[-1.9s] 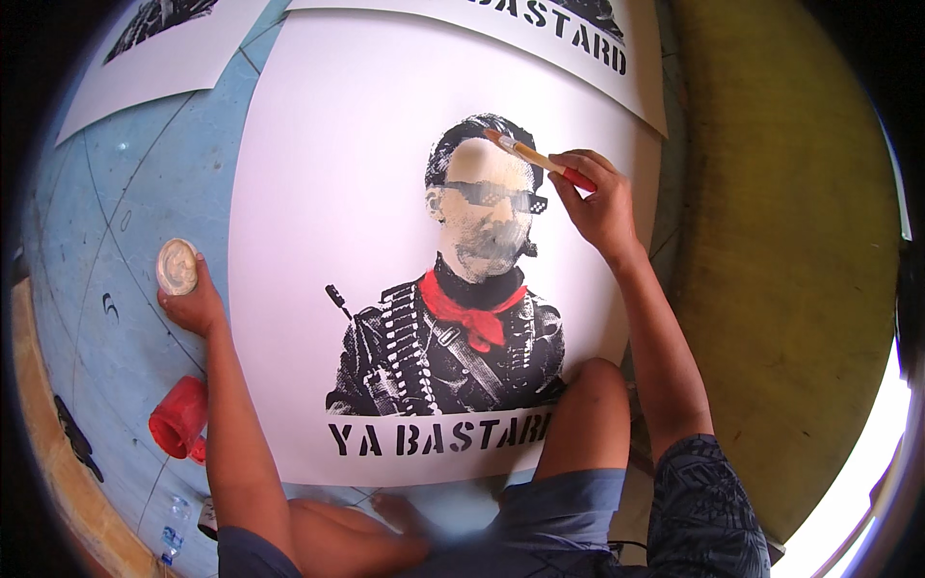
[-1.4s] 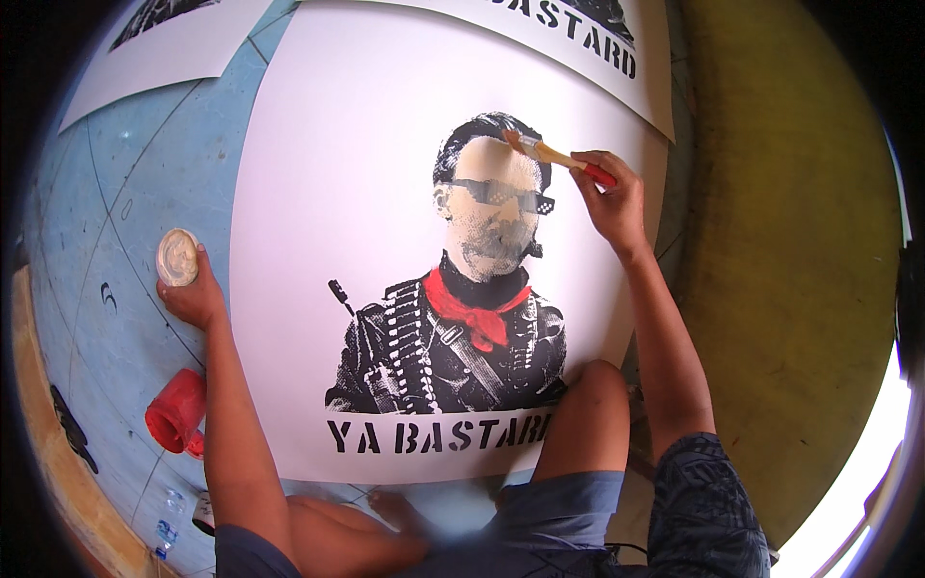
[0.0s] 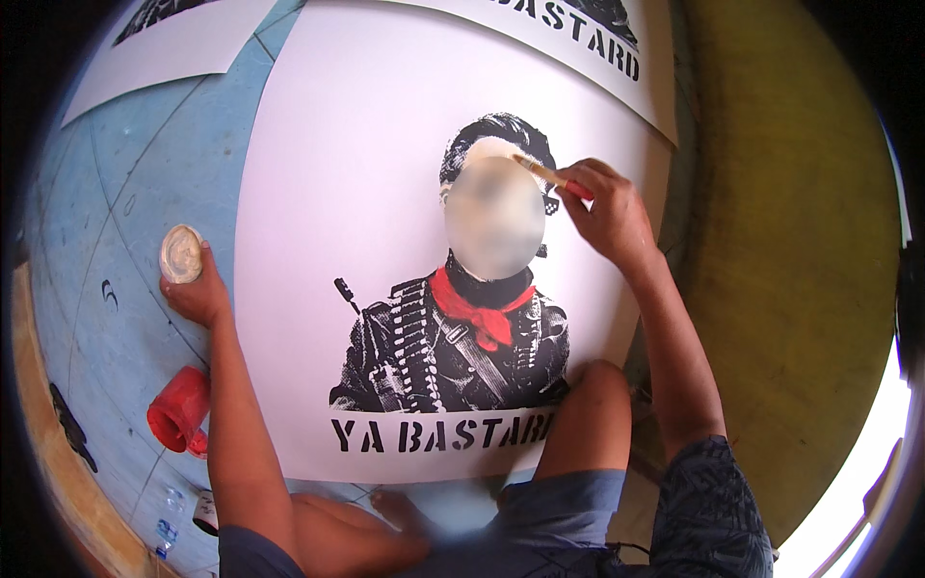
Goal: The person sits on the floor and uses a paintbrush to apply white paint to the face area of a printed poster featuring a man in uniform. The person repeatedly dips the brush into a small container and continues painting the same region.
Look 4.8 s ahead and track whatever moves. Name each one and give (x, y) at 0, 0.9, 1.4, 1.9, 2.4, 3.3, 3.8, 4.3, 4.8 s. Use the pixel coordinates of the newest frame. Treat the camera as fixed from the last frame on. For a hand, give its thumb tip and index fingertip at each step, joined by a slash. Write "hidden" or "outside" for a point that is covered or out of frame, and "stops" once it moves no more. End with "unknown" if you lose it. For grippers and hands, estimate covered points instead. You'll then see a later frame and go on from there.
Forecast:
paintbrush with red-tipped wooden handle: (551, 176) (561, 222) (547, 198) (575, 185) (587, 189) (560, 238) (555, 262) (561, 244) (573, 244)
right hand: (564, 194)/(562, 182) (575, 238)/(574, 223) (555, 220)/(552, 203) (591, 204)/(595, 189) (601, 204)/(604, 190) (577, 252)/(575, 238) (569, 280)/(569, 266) (575, 266)/(576, 250) (586, 268)/(588, 251)

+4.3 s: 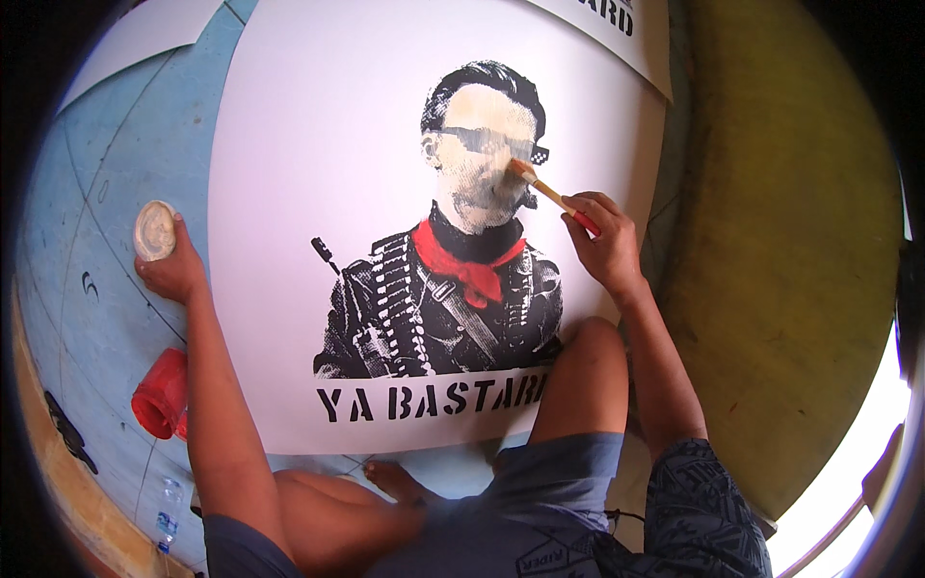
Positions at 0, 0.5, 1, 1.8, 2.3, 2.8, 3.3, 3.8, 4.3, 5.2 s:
paintbrush with red-tipped wooden handle: (551, 194) (564, 193) (408, 127) (130, 220) (123, 217) (147, 233) (150, 243) (550, 107) (525, 116) (496, 139)
small container of cream-white paint: (155, 231) (153, 233) (164, 224) (172, 209) (174, 206) (174, 206) (173, 208) (167, 214) (158, 223) (158, 226)
left hand: (179, 216)/(145, 251) (177, 216)/(143, 250) (191, 211)/(140, 239) (202, 204)/(150, 230) (205, 201)/(152, 228) (202, 201)/(149, 227) (203, 201)/(152, 227) (194, 204)/(146, 232) (184, 212)/(141, 238) (184, 215)/(142, 238)
right hand: (567, 216)/(567, 200) (579, 218)/(581, 201) (455, 146)/(450, 127) (129, 213)/(123, 207) (129, 209)/(121, 209) (162, 223)/(144, 228) (166, 230)/(150, 230) (574, 122)/(571, 100) (539, 138)/(535, 117) (513, 163)/(506, 142)

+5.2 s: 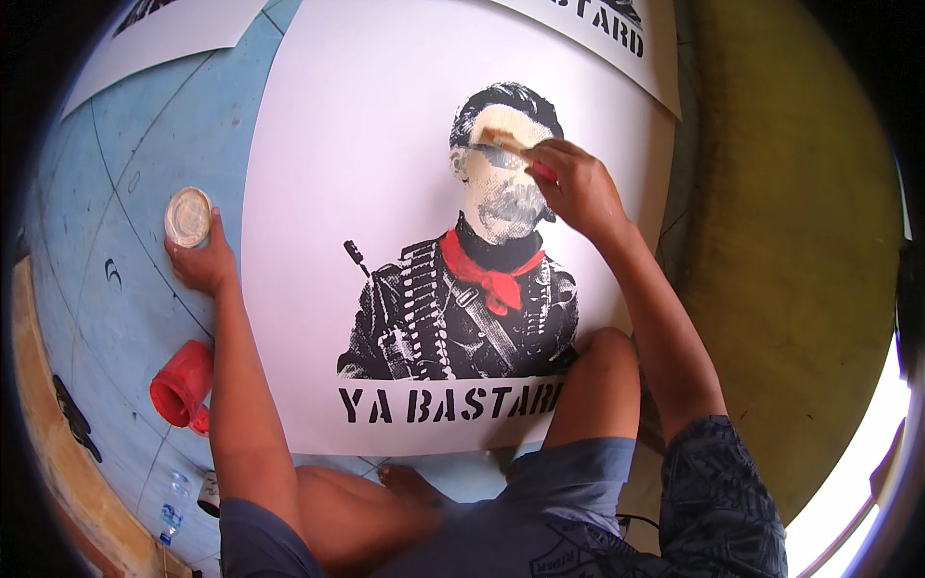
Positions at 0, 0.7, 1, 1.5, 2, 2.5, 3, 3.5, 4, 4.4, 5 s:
paintbrush with red-tipped wooden handle: (519, 150) (506, 178) (528, 138) (512, 212) (525, 222) (546, 194) (565, 131) (524, 126) (526, 132) (550, 145) (568, 146)
right hand: (535, 173)/(528, 154) (524, 203)/(513, 183) (545, 164)/(538, 142) (538, 227)/(529, 209) (545, 239)/(537, 222) (561, 219)/(559, 201) (575, 150)/(575, 132) (537, 151)/(531, 130) (540, 154)/(536, 137) (564, 165)/(561, 148) (582, 168)/(579, 152)

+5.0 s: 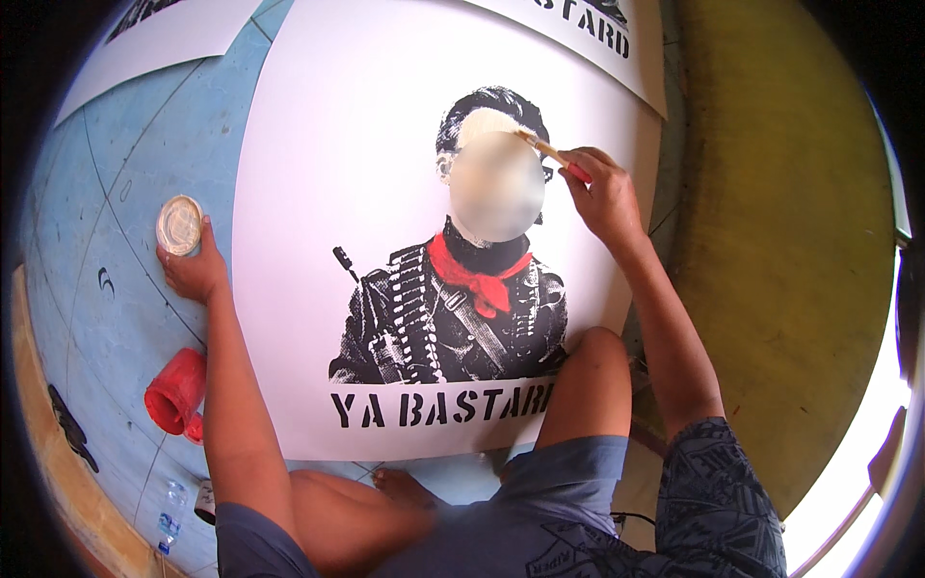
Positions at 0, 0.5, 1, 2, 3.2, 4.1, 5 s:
paintbrush with red-tipped wooden handle: (551, 153) (554, 163) (557, 204) (490, 197) (506, 249) (174, 213) (413, 141)
right hand: (565, 175)/(562, 159) (565, 181)/(563, 166) (570, 224)/(571, 206) (510, 222)/(502, 204) (539, 268)/(518, 256) (180, 214)/(180, 207) (473, 134)/(458, 130)

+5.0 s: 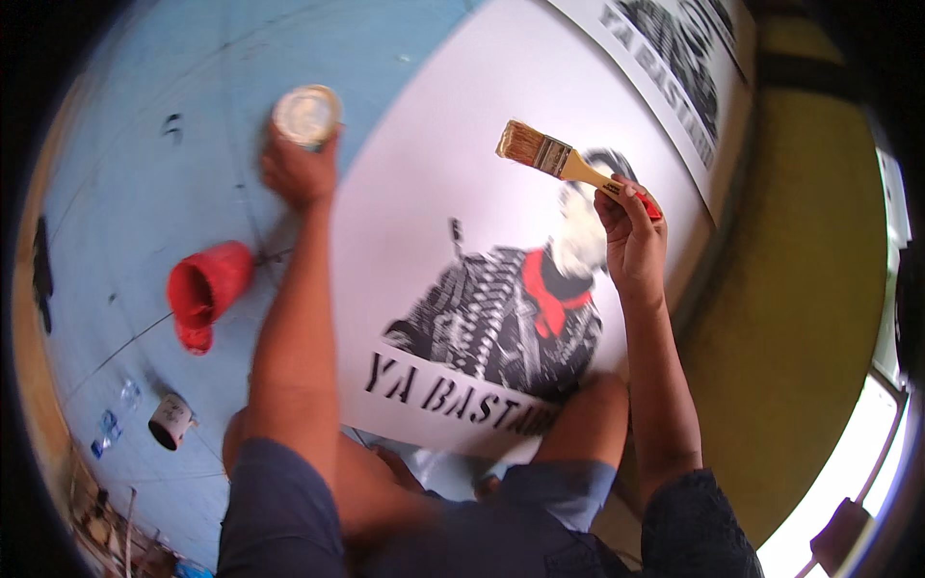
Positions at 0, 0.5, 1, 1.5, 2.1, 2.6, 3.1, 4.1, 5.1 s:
paintbrush with red-tipped wooden handle: (577, 169) (604, 269) (589, 279) (590, 259) (592, 263) (606, 256) (587, 267) (602, 265) (595, 285)
small container of cream-white paint: (308, 117) (292, 112) (286, 112) stops
left hand: (340, 127)/(272, 118) (326, 124)/(262, 117) stops
right hand: (626, 190)/(612, 181) (624, 288)/(623, 278) (608, 295)/(608, 287) (600, 292)/(598, 276) (607, 296)/(600, 279) (621, 288)/(613, 270) (601, 298)/(594, 281) (627, 300)/(612, 282) (608, 311)/(603, 295)

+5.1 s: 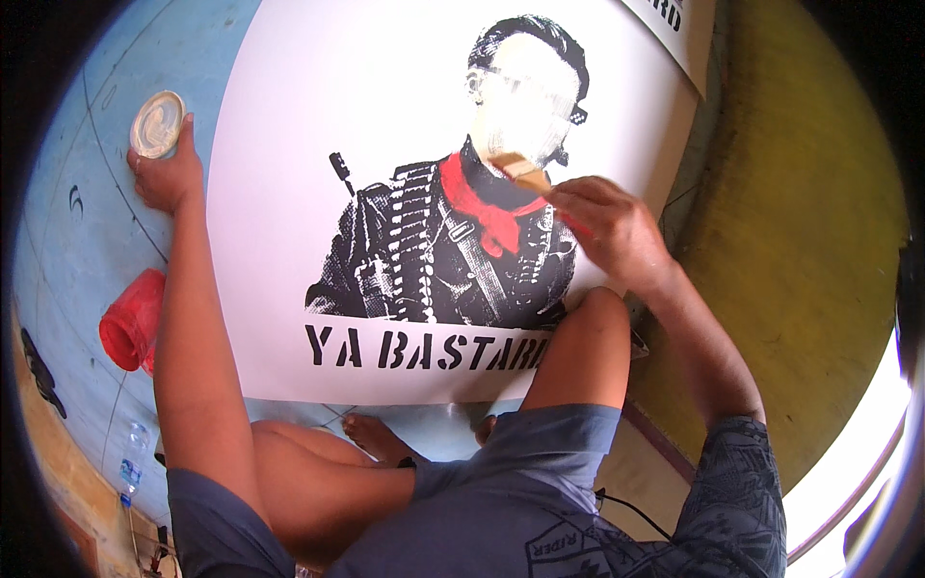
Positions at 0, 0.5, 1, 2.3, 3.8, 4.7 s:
paintbrush with red-tipped wooden handle: (538, 182) (545, 191) (560, 184) (578, 68) (601, 82) (558, 187)
right hand: (566, 213)/(551, 193) (583, 220)/(559, 205) (597, 214)/(575, 197) (590, 93)/(589, 74) (614, 101)/(614, 85) (579, 204)/(579, 183)

